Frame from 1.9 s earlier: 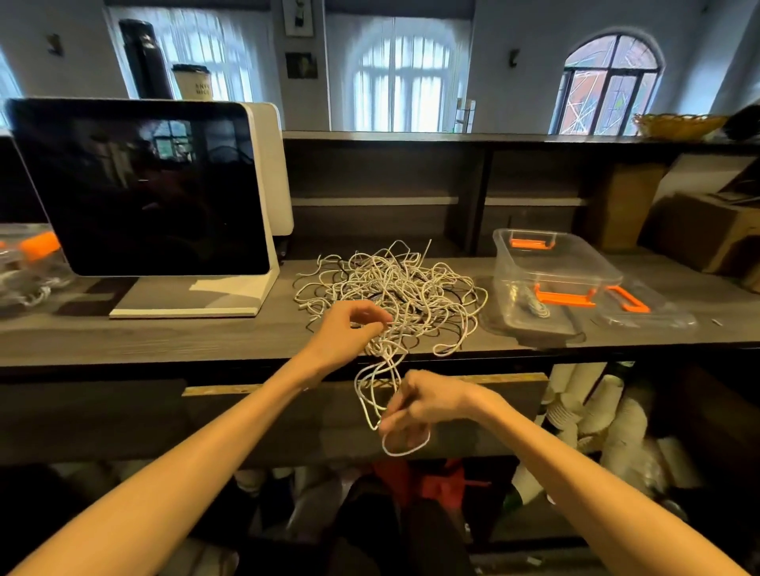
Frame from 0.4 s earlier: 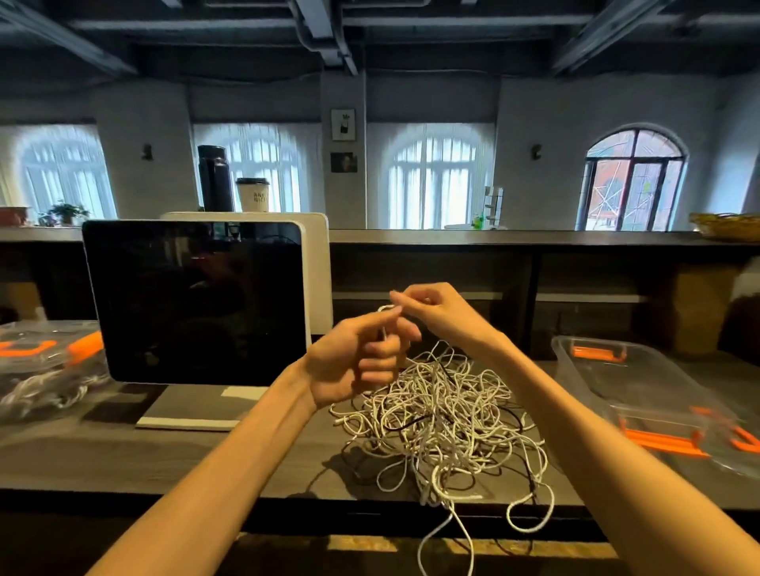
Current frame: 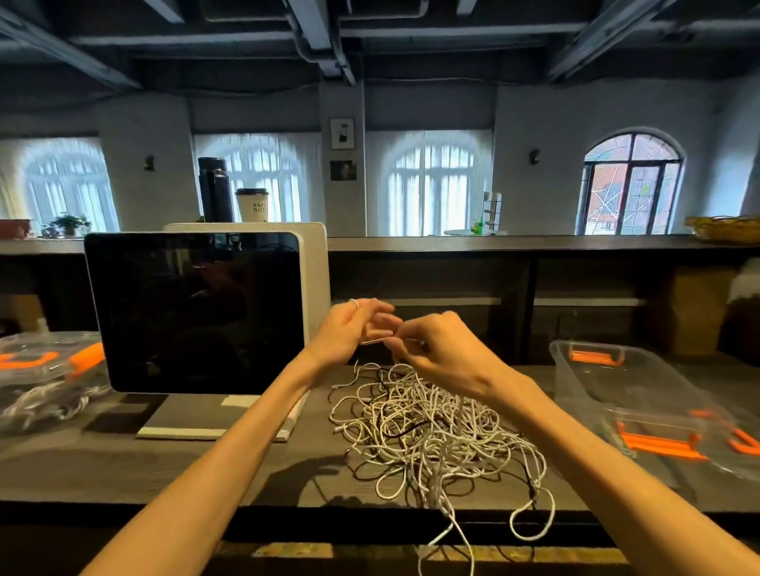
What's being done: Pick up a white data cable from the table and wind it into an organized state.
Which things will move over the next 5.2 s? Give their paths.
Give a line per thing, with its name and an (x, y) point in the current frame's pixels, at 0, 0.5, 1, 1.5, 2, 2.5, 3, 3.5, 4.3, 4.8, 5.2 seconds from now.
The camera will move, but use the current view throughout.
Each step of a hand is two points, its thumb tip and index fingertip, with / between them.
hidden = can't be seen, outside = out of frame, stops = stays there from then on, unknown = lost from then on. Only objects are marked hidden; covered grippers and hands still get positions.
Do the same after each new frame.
white data cable: (374, 340) (414, 309) (392, 302) (418, 305) (393, 292) (415, 301) (408, 317) (415, 326) (417, 339) (415, 328) (379, 318)
left hand: (376, 299)/(394, 314) (425, 296)/(433, 315) (404, 311)/(414, 327) (427, 279)/(415, 306) (412, 292)/(417, 321) (402, 248)/(408, 263) (421, 293)/(424, 338) (411, 267)/(401, 290) (436, 299)/(445, 365) (414, 318)/(410, 344) (347, 311)/(353, 312)
right hand: (387, 342)/(393, 359) (402, 287)/(401, 313) (398, 321)/(399, 327) (418, 293)/(418, 309) (408, 306)/(412, 310) (413, 295)/(408, 328) (414, 300)/(424, 312) (421, 287)/(417, 317) (430, 310)/(438, 317) (431, 339)/(463, 351) (435, 345)/(433, 354)

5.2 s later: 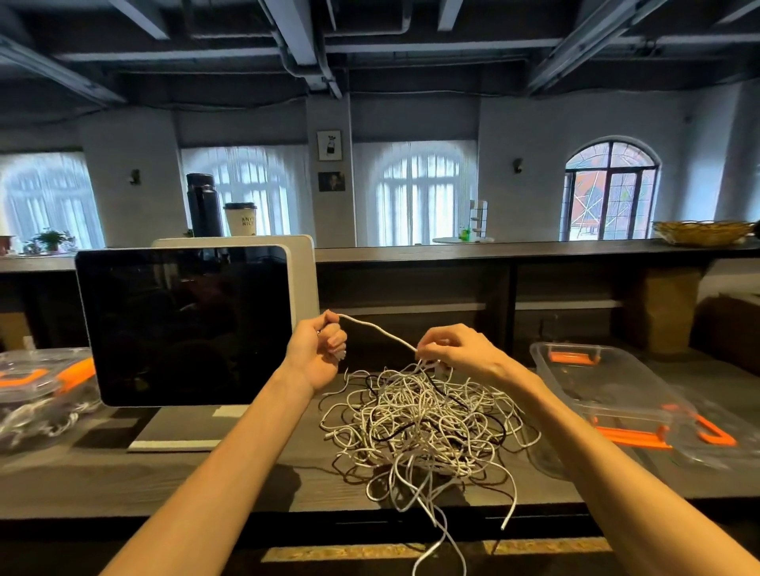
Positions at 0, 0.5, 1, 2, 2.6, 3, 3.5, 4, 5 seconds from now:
white data cable: (362, 325) (376, 325) (360, 331) (394, 335) (385, 324) (386, 314) (370, 313) (356, 304) (370, 312)
left hand: (332, 320)/(337, 321) (358, 312)/(368, 326) (375, 305)/(372, 328) (394, 349)/(367, 385) (373, 323)/(373, 341) (383, 315)/(391, 338) (376, 285)/(370, 307) (377, 305)/(380, 338) (390, 298)/(378, 360)
right hand: (416, 350)/(415, 358) (378, 360)/(371, 334) (370, 305)/(366, 326) (414, 283)/(416, 296) (407, 313)/(401, 345) (389, 310)/(379, 325) (390, 277)/(385, 296) (376, 321)/(377, 319) (378, 330)/(378, 328)

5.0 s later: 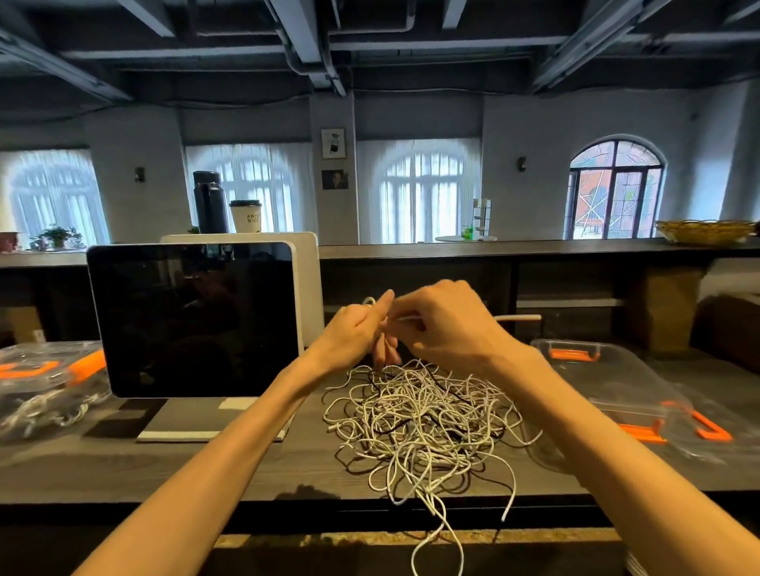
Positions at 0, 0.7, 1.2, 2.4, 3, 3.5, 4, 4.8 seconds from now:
white data cable: (373, 306) (390, 344) (401, 342) (409, 361) (378, 347) (393, 346) (379, 337) (414, 367)
left hand: (393, 293)/(381, 353) (406, 286)/(402, 348) (422, 313)/(440, 322) (419, 414)/(417, 386) (379, 355)/(364, 351) (393, 368)/(389, 373) (389, 349)/(394, 347) (414, 385)/(421, 335)
right hand: (381, 324)/(381, 322) (392, 302)/(391, 325) (404, 299)/(402, 316) (388, 316)/(389, 329) (381, 362)/(389, 368) (386, 326)/(397, 345) (390, 355)/(387, 357) (397, 343)/(402, 343)

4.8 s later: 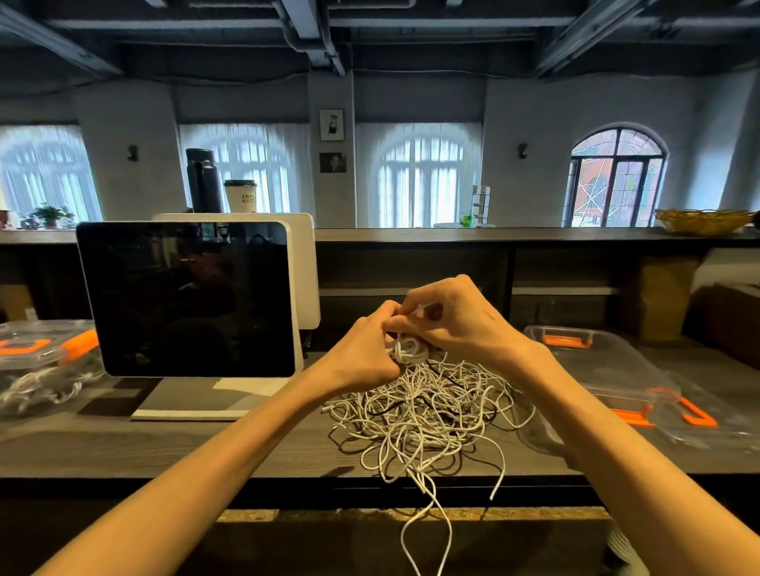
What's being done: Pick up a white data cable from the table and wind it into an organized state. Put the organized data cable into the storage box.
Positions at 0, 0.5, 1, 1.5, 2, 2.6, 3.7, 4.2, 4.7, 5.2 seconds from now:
white data cable: (407, 348) (410, 333) (381, 313) (381, 315) (373, 308) (381, 320) (393, 347) (415, 326) (540, 307) (569, 371)
left hand: (407, 367)/(415, 317) (423, 350)/(438, 314) (377, 281)/(425, 307) (384, 284)/(401, 333) (375, 276)/(403, 310) (388, 287)/(404, 328) (415, 330)/(408, 367) (419, 295)/(431, 340) (502, 298)/(507, 318) (540, 339)/(547, 342)
right hand: (390, 323)/(396, 324) (417, 326)/(409, 330) (413, 314)/(404, 310) (402, 312)/(395, 296) (403, 302)/(400, 296) (391, 306)/(400, 299) (405, 329)/(394, 333) (434, 304)/(427, 304) (534, 301)/(541, 286) (560, 380)/(562, 378)

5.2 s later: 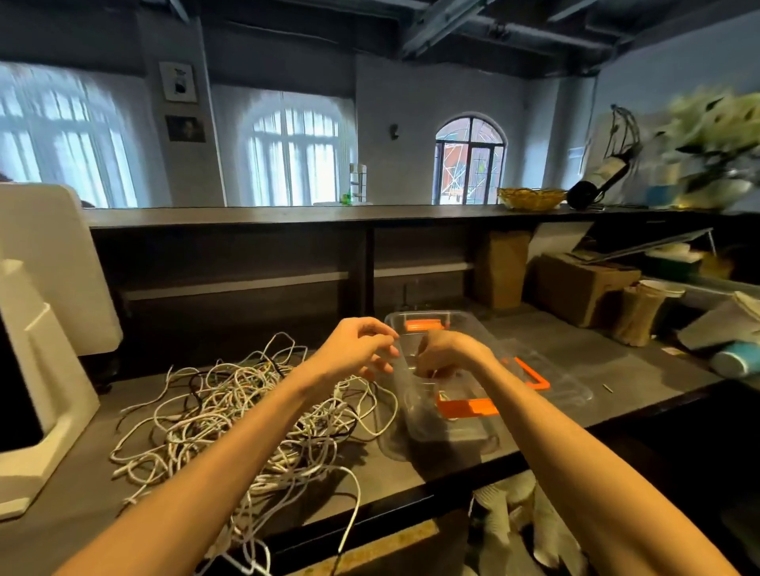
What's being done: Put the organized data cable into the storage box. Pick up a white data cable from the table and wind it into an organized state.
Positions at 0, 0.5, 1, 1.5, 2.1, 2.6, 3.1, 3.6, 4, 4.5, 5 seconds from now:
white data cable: (425, 362) (414, 418) stops
white data cable: hidden hidden hidden (326, 489) (305, 450) (281, 317) (255, 295) (222, 314) (193, 333) (182, 268) (81, 313)
left hand: (390, 337)/(398, 339) (358, 348)/(370, 349) (280, 433)/(294, 430) outside (256, 486)/(249, 489) (232, 372)/(239, 345) (220, 302)/(225, 262) (186, 307)/(194, 348) (102, 198)/(143, 209) (122, 248)/(151, 322) (62, 225)/outside
right hand: (418, 373)/(421, 369) (397, 335)/(405, 334) (282, 454)/(306, 443) (333, 556)/(336, 505) (302, 452)/(297, 450) (267, 275)/(265, 253) (216, 256)/(206, 247) (162, 282)/(164, 267) (146, 242)/(100, 259) (94, 246)/(131, 264) (98, 251)/(79, 281)

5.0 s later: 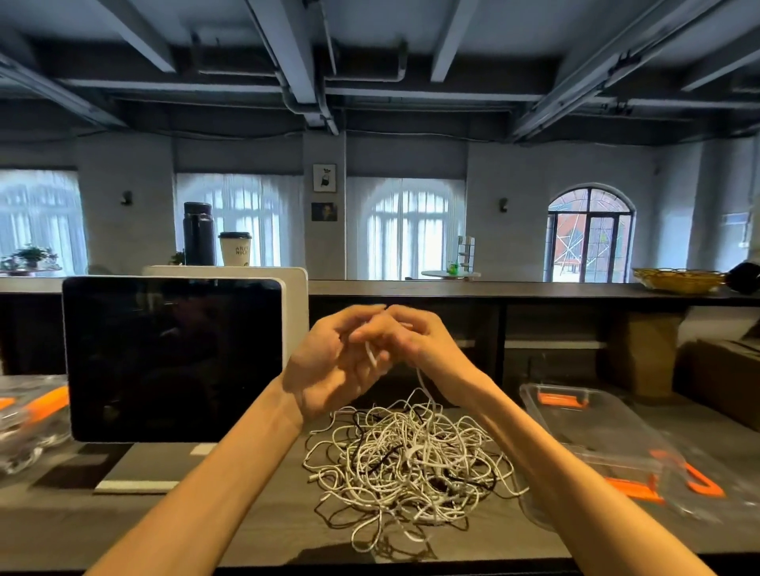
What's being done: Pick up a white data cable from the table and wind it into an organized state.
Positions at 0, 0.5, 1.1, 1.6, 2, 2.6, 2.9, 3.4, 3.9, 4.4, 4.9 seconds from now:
white data cable: (378, 354) (387, 341) (364, 358) (376, 337) (384, 362) (370, 343) (400, 346) (412, 363) (359, 344) (397, 374) (380, 372)
left hand: (382, 306)/(370, 336) (376, 321)/(376, 370) (363, 318)/(377, 348) (372, 292)/(373, 309) (396, 330)/(395, 379) (349, 294)/(361, 298) (385, 345)/(393, 381) (417, 311)/(424, 318) (350, 330)/(365, 337) (411, 353)/(401, 410) (393, 336)/(404, 361)
right hand: (376, 318)/(367, 335) (373, 327)/(382, 335) (374, 364)/(382, 393) (375, 353)/(377, 384) (385, 337)/(396, 360) (385, 396)/(384, 409) (394, 353)/(407, 373) (401, 341)/(392, 365) (418, 318)/(417, 361) (452, 263)/(439, 293) (385, 323)/(375, 344)

